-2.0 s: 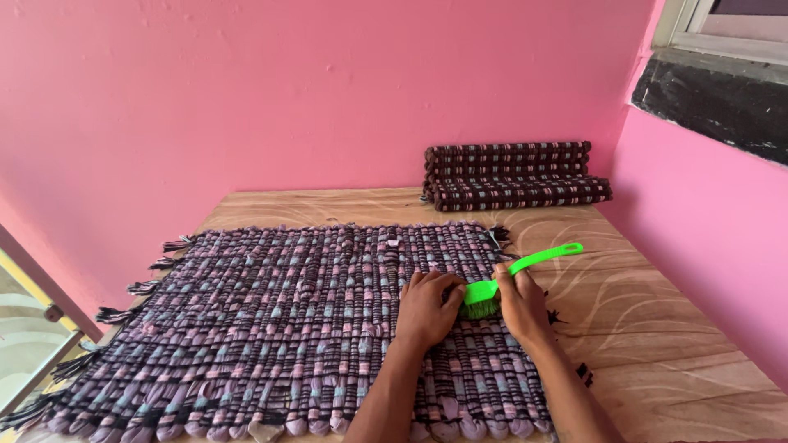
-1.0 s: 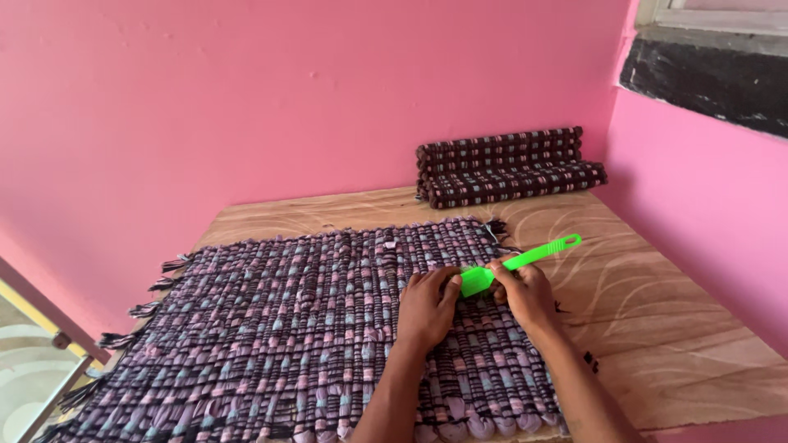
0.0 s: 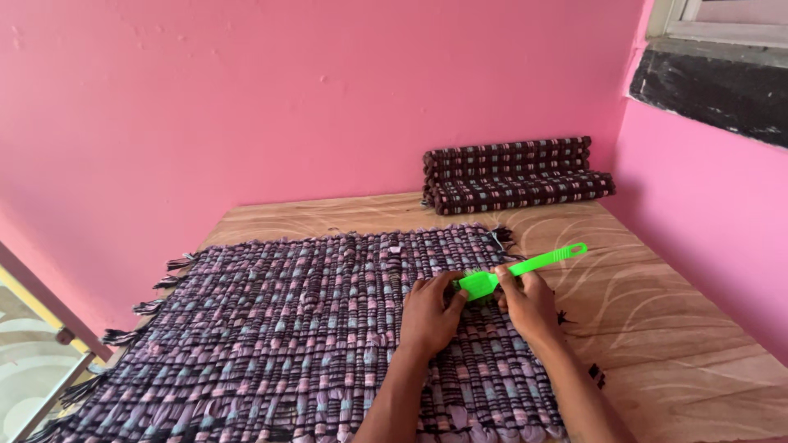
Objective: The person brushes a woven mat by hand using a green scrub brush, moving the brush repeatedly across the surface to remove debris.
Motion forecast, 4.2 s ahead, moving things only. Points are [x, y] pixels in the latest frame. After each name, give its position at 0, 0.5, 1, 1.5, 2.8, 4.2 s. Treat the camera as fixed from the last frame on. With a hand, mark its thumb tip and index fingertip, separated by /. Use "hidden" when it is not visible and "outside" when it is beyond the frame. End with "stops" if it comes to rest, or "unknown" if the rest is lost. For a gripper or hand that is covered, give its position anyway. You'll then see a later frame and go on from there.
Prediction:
green scrub brush: [516, 269] [518, 268] [512, 270] [511, 270] [526, 302] [533, 322]
left hand: [464, 294]/[459, 276] [455, 288]/[453, 263] [460, 295]/[454, 282] [465, 294]/[453, 296] [460, 298]/[455, 295] [484, 334]/[477, 301]
right hand: [500, 268]/[494, 274] [510, 263]/[490, 269] [502, 265]/[487, 278] [499, 267]/[490, 287] [509, 302]/[505, 322] [511, 331]/[530, 348]

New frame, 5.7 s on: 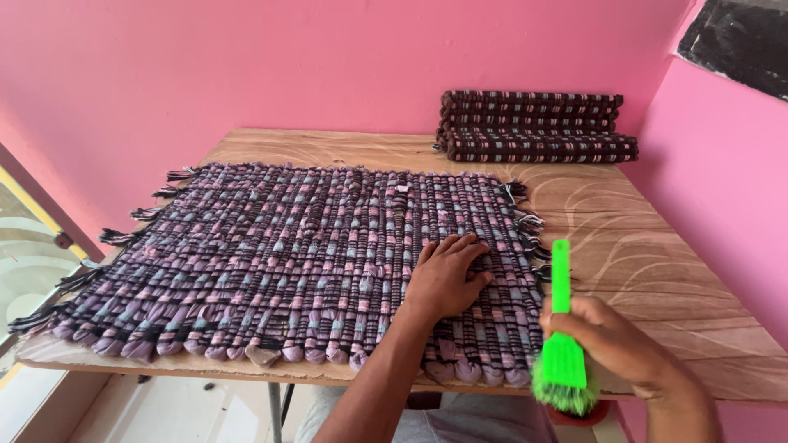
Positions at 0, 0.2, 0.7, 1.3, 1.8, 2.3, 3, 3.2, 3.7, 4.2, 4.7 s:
green scrub brush: [561, 320] [590, 262] [566, 217] [551, 215] [548, 219] [547, 223] [548, 223] [550, 220] [550, 233] [554, 242] [561, 245]
left hand: [488, 277]/[483, 245] [488, 278]/[484, 246] [487, 264]/[481, 238] [493, 253]/[475, 212] [490, 257]/[485, 231] [484, 254]/[488, 233] [490, 270]/[482, 234] [488, 260]/[480, 228] [485, 263]/[478, 230] [483, 262]/[478, 229] [484, 254]/[482, 230]
right hand: [545, 314]/[543, 319] [568, 262]/[557, 266] [543, 212]/[534, 218] [527, 209]/[525, 215] [529, 216]/[529, 235] [530, 223]/[528, 236] [531, 220]/[528, 233] [529, 219]/[527, 230] [533, 229]/[527, 240] [534, 242]/[531, 257] [538, 246]/[542, 267]

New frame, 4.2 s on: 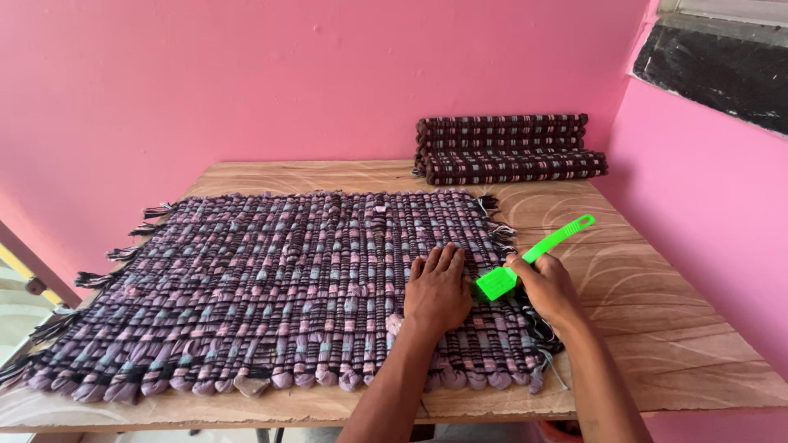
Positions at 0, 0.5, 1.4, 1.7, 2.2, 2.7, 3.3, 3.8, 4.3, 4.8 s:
green scrub brush: [531, 256] [537, 258] [545, 261] [540, 262] [534, 264] [530, 269] [550, 263] [542, 262] [545, 265] [532, 265]
left hand: [464, 280]/[458, 248] [464, 272]/[461, 248] [466, 289]/[463, 259] [465, 288]/[459, 257] [462, 291]/[459, 256] [462, 294]/[459, 257] [462, 297]/[460, 259] [467, 293]/[462, 257] [488, 302]/[479, 295] [480, 290]/[464, 296]
right hand: [512, 258]/[510, 272] [515, 261]/[522, 282] [514, 258]/[508, 255] [515, 261]/[504, 265] [513, 264]/[508, 275] [515, 270]/[511, 285] [527, 257]/[521, 257] [520, 260]/[509, 260] [526, 261]/[522, 266] [516, 262]/[512, 268]

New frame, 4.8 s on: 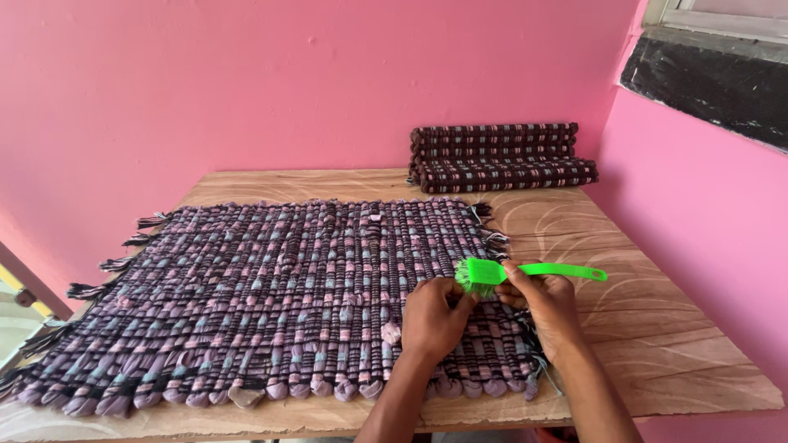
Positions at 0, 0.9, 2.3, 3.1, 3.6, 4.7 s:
green scrub brush: [527, 269] [546, 264] [536, 269] [536, 271] [541, 265] [543, 271]
left hand: [476, 295]/[460, 301] [442, 271]/[441, 280] [468, 307]/[452, 281] [465, 307]/[460, 287] [470, 310]/[462, 290] [480, 324]/[460, 282]
right hand: [511, 267]/[508, 272] [526, 258]/[523, 261] [520, 264]/[506, 268] [525, 264]/[512, 275] [523, 258]/[509, 259] [527, 266]/[517, 278]

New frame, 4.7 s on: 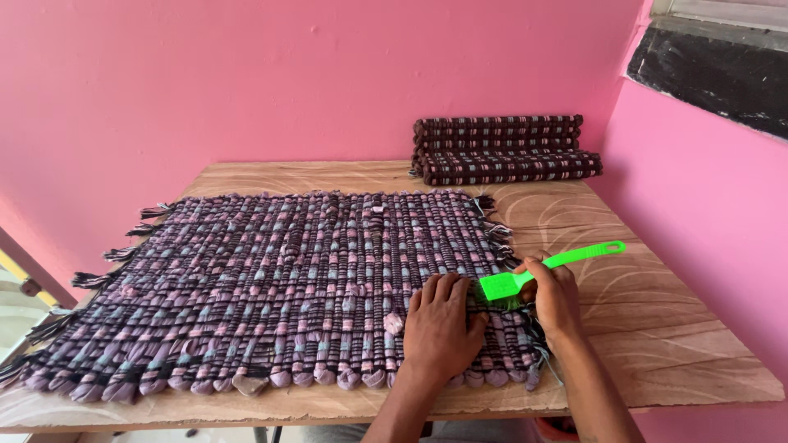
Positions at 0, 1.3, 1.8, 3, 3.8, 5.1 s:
left hand: [482, 317]/[462, 275] [478, 317]/[462, 276] [477, 319]/[460, 277] [477, 319]/[460, 277] [477, 319]/[461, 279] [508, 356]/[461, 298]
right hand: [530, 259]/[519, 272] [524, 257]/[512, 258] [526, 262]/[516, 274] [528, 255]/[515, 257] [530, 257]/[513, 267] [540, 253]/[524, 265]

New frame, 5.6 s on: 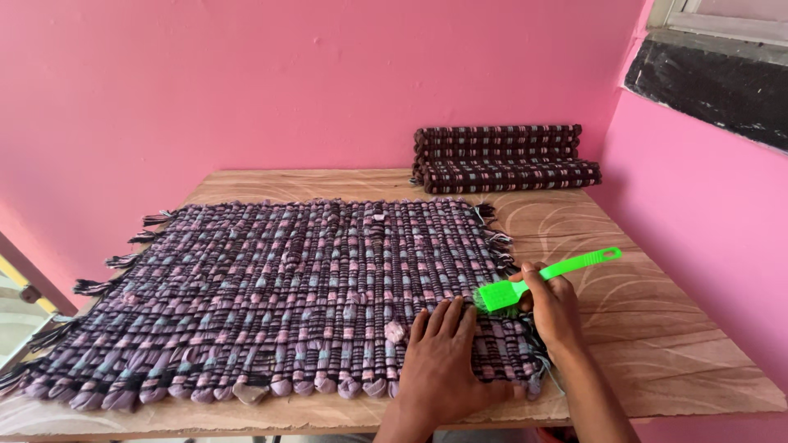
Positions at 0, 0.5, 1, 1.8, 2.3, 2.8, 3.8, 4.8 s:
green scrub brush: [543, 274] [544, 280] [553, 296] [571, 300] [564, 314] [564, 318] [583, 323] [555, 332]
left hand: [516, 394]/[465, 305] [518, 396]/[463, 305] [514, 395]/[463, 306] [516, 406]/[465, 308] [517, 403]/[466, 308] [509, 395]/[466, 306] [478, 352]/[466, 305] [482, 335]/[471, 310]
right hand: [528, 268]/[513, 283] [529, 273]/[516, 294] [536, 290]/[523, 311] [556, 289]/[539, 300] [543, 305]/[529, 325] [546, 311]/[535, 335] [577, 306]/[566, 321] [538, 314]/[532, 351]

